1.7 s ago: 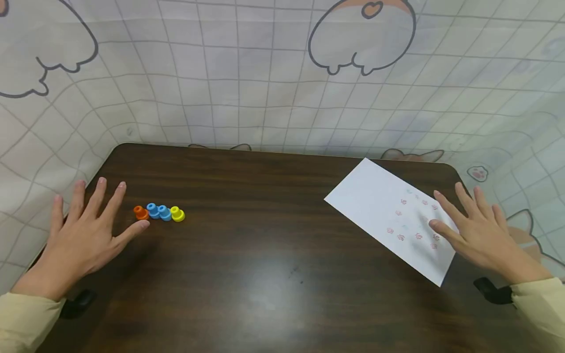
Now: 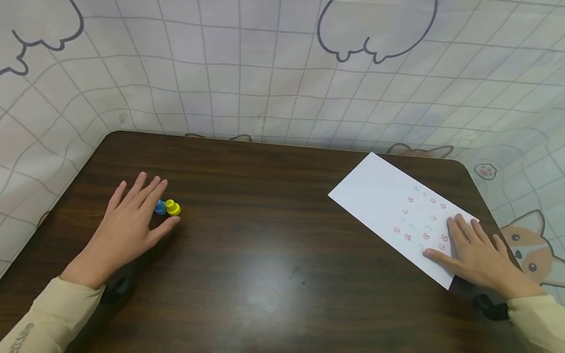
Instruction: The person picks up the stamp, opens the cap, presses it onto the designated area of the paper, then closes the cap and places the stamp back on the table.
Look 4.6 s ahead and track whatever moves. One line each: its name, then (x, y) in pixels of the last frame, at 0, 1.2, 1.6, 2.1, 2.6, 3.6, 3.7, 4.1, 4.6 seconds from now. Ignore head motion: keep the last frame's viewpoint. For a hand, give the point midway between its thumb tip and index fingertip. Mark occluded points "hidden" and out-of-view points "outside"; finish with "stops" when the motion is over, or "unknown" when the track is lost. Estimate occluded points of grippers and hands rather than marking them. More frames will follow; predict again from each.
yellow stamp: (171, 206) (178, 208) (187, 210) (198, 213) (199, 213) (201, 212) stops
yellow stamp cap: (175, 211) (183, 213) (191, 215) (202, 218) (203, 218) (204, 218) (205, 218) (206, 219) (209, 217)
white paper with stamp marks: (403, 215) (395, 214) (387, 215) (375, 218) (364, 219) (327, 214) (323, 213) (310, 207) (299, 203)
left hand: (177, 201) (187, 207) (196, 208) (206, 211) stops
right hand: (432, 231) (422, 231) (415, 231) (403, 231) (394, 229) (360, 218) (355, 216) (343, 210) (332, 206)

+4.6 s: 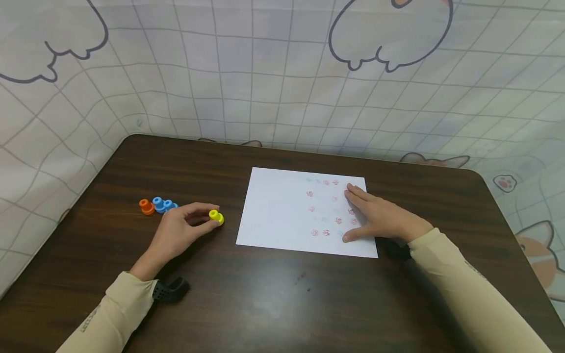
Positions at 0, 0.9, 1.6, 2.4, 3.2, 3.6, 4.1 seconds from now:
yellow stamp: (215, 215) (225, 211) (236, 201) (264, 200) (290, 217) (297, 226) (301, 230)
yellow stamp cap: (219, 220) (229, 216) (243, 206) (273, 202) (299, 219) (307, 228) (311, 233)
left hand: (220, 215) (229, 210) (241, 201) (268, 200) (293, 216) (300, 224) (303, 230)
right hand: (341, 213) (335, 209) (350, 188) (350, 195) (326, 219) (314, 230) (312, 233)

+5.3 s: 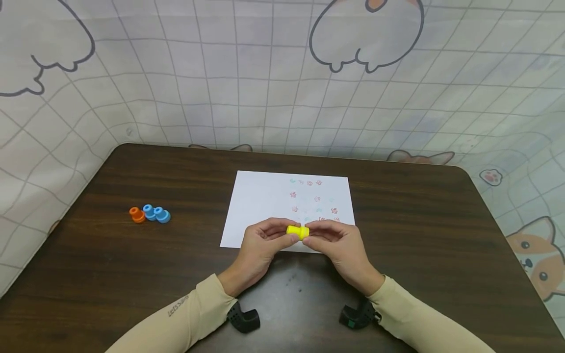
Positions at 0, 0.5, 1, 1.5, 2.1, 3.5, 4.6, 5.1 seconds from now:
yellow stamp: (295, 231) (297, 231) (296, 229) (299, 224) (303, 218) (326, 220) (340, 235) (344, 241)
yellow stamp cap: (305, 233) (308, 233) (309, 232) (320, 227) (349, 223) (395, 227) stops
left hand: (297, 229) (299, 228) (297, 227) (299, 220) (304, 214) (327, 220) (340, 235) (344, 240)
right hand: (304, 232) (305, 232) (305, 232) (316, 225) (345, 221) (391, 225) stops

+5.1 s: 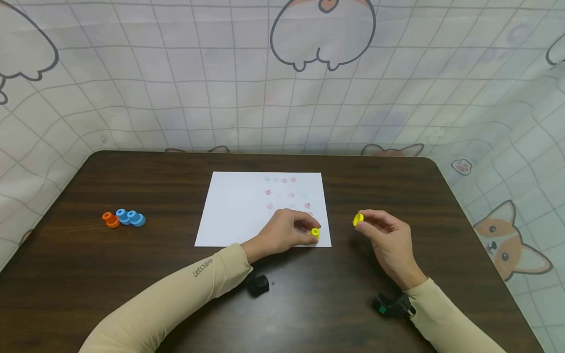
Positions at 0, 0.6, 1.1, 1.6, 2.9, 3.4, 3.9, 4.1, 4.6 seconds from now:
yellow stamp: (315, 233) (314, 235) (314, 234) (314, 234) (315, 236) (308, 222) (293, 217) (286, 215) (278, 212)
yellow stamp cap: (358, 219) (357, 220) (355, 221) (356, 221) (357, 220) (357, 220) (345, 215) (331, 213) (300, 215)
left hand: (315, 233) (314, 234) (314, 234) (314, 234) (315, 235) (308, 222) (294, 217) (286, 215) (279, 212)
right hand: (354, 218) (354, 219) (352, 219) (353, 220) (354, 218) (354, 218) (341, 214) (328, 212) (298, 216)

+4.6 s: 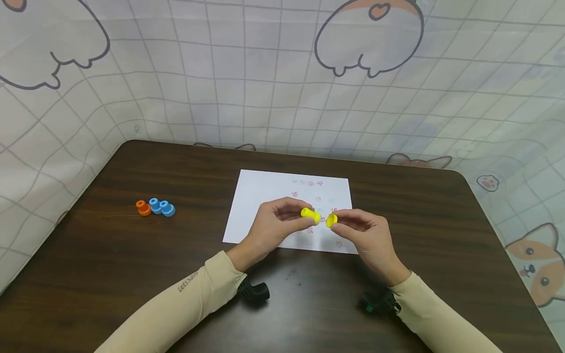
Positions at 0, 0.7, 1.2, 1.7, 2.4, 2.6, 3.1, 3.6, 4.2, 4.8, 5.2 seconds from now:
yellow stamp: (310, 215) (301, 215) (295, 216) (287, 217) (271, 219) (264, 219) (237, 221) (203, 226) (165, 228) (136, 225) (133, 227)
yellow stamp cap: (331, 220) (312, 222) (306, 220) (296, 221) (281, 222) (274, 223) (244, 225) (210, 229) (173, 231) (144, 227) (140, 231)
left hand: (311, 214) (301, 214) (297, 216) (288, 217) (274, 220) (267, 219) (242, 222) (210, 225) (174, 227) (146, 223) (143, 226)
right hand: (330, 220) (311, 222) (305, 221) (295, 222) (282, 222) (284, 221) (303, 214) (316, 218) (331, 224) (334, 225) (336, 226)

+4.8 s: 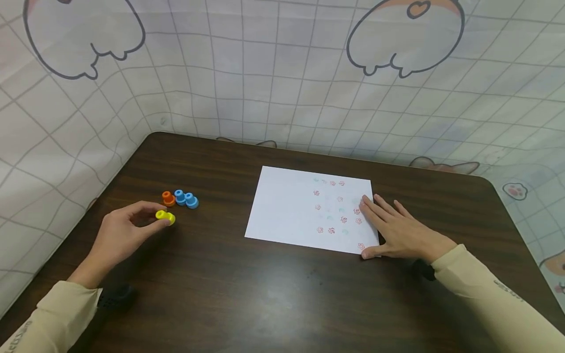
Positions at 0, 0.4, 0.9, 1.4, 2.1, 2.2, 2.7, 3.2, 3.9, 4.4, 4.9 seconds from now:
yellow stamp: (162, 216) (159, 218) (159, 218) (155, 215) (149, 210) (150, 210) (152, 213) (152, 213) hidden hidden hidden
yellow stamp cap: (170, 219) (165, 222) (164, 222) (161, 219) (154, 215) (155, 215) (155, 216) (155, 216) hidden hidden hidden
left hand: (171, 215) (168, 217) (168, 217) (164, 214) (158, 208) (157, 207) (155, 198) (171, 195) (190, 193) (197, 194) (202, 196)

